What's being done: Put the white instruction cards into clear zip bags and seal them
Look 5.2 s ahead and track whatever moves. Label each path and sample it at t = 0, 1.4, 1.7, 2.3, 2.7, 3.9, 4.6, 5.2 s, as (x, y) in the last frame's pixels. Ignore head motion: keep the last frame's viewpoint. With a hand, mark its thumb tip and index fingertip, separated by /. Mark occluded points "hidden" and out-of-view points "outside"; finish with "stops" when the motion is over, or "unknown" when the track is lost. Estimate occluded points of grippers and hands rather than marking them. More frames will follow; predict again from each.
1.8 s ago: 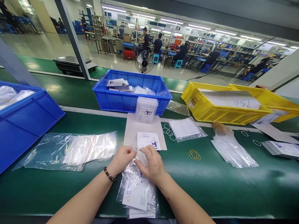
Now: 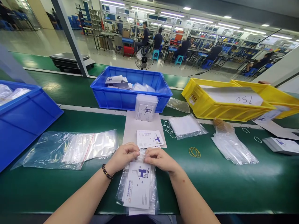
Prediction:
stack of bagged instruction cards: (139, 190) (137, 184) (136, 201) (142, 205) (137, 183) (139, 175) (146, 110) (146, 111)
white instruction card: (138, 184) (138, 186) (137, 206) outside hidden hidden hidden hidden
left hand: (140, 153)/(139, 154) outside (114, 210)/(131, 214) outside/(146, 221) (127, 196)/(122, 168) (132, 189)/(127, 162) (141, 107)/(140, 104) unknown
right hand: (144, 160)/(145, 164) (140, 161)/(138, 154) (140, 175)/(136, 161) (157, 219)/(155, 182) (147, 196)/(156, 166) (142, 186)/(138, 174) (148, 119)/(151, 113) (153, 100)/(153, 96)

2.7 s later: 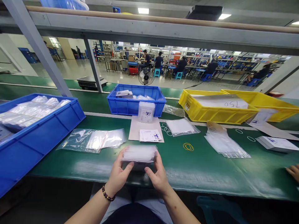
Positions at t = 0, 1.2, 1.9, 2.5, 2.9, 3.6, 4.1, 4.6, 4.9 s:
stack of bagged instruction cards: (139, 158) (141, 156) (147, 114) stops
left hand: (133, 160)/(129, 147) (136, 153)/(133, 143) (143, 111)/(142, 109) unknown
right hand: (146, 166)/(154, 149) (144, 164)/(141, 156) (149, 121)/(151, 116) (151, 105)/(152, 103) (156, 106)/(157, 105) (154, 133)/(156, 130) unknown

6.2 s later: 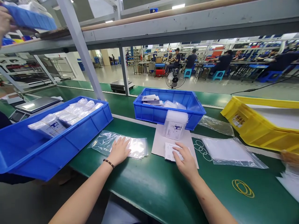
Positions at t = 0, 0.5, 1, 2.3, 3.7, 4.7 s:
large clear plastic bag: (114, 145) (114, 145) (114, 145) (114, 145) (141, 112) (209, 125)
stack of empty clear zip bags: (131, 147) (131, 147) (127, 148) (141, 158) (109, 149) hidden
left hand: (130, 149)/(130, 140) (127, 150)/(126, 141) (127, 151)/(126, 141) (123, 143)/(120, 136) (115, 146)/(114, 143) unknown
right hand: (173, 151)/(170, 148) (137, 146)/(137, 140) (132, 150)/(135, 145) (152, 154)/(148, 149) (159, 113)/(160, 114) (241, 131)/(241, 133)

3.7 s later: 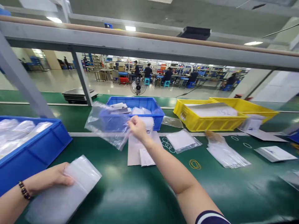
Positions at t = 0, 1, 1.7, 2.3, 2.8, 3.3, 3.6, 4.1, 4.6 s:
large clear plastic bag: (108, 125) (168, 124) stops
stack of empty clear zip bags: (65, 192) hidden (96, 167) (103, 174) stops
clear zip bag: hidden hidden hidden hidden (138, 198) (138, 187) (144, 190) (153, 203) (157, 200)
right hand: (128, 122)/(129, 123) (186, 124)/(186, 125) (150, 158)/(150, 162) (153, 159)/(152, 163) (148, 174)/(141, 169) (150, 171)/(150, 178) (153, 166)/(152, 171) (157, 177)/(158, 182) (160, 156)/(162, 148)

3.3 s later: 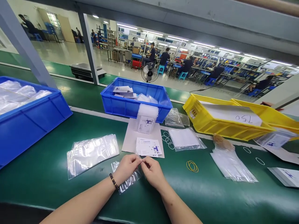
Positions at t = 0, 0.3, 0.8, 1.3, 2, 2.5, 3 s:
clear zip bag: (127, 174) (132, 178) (139, 193) (143, 191) (137, 190) (139, 184) (141, 183)
white instruction card: (149, 147) (149, 147) (149, 147) (149, 148) (138, 192) (140, 188) (141, 187)
left hand: (141, 159)/(137, 166) (139, 164)/(134, 169) (139, 167)/(139, 168) (141, 169)/(139, 173) (142, 162)/(141, 169) (142, 160)/(138, 164) (142, 157)/(137, 162)
right hand: (142, 162)/(141, 168) (146, 158)/(144, 162) (148, 169)/(148, 174) (157, 149)/(161, 142) (146, 172)/(146, 173) (145, 165)/(145, 162) (147, 163)/(150, 165)

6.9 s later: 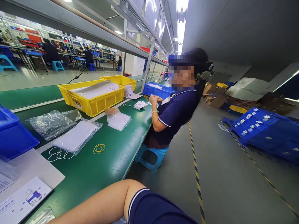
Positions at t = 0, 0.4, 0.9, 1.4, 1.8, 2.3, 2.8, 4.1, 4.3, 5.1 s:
white instruction card: (23, 200) (23, 200) (23, 200) (23, 200) (23, 200) (25, 197) outside outside outside outside

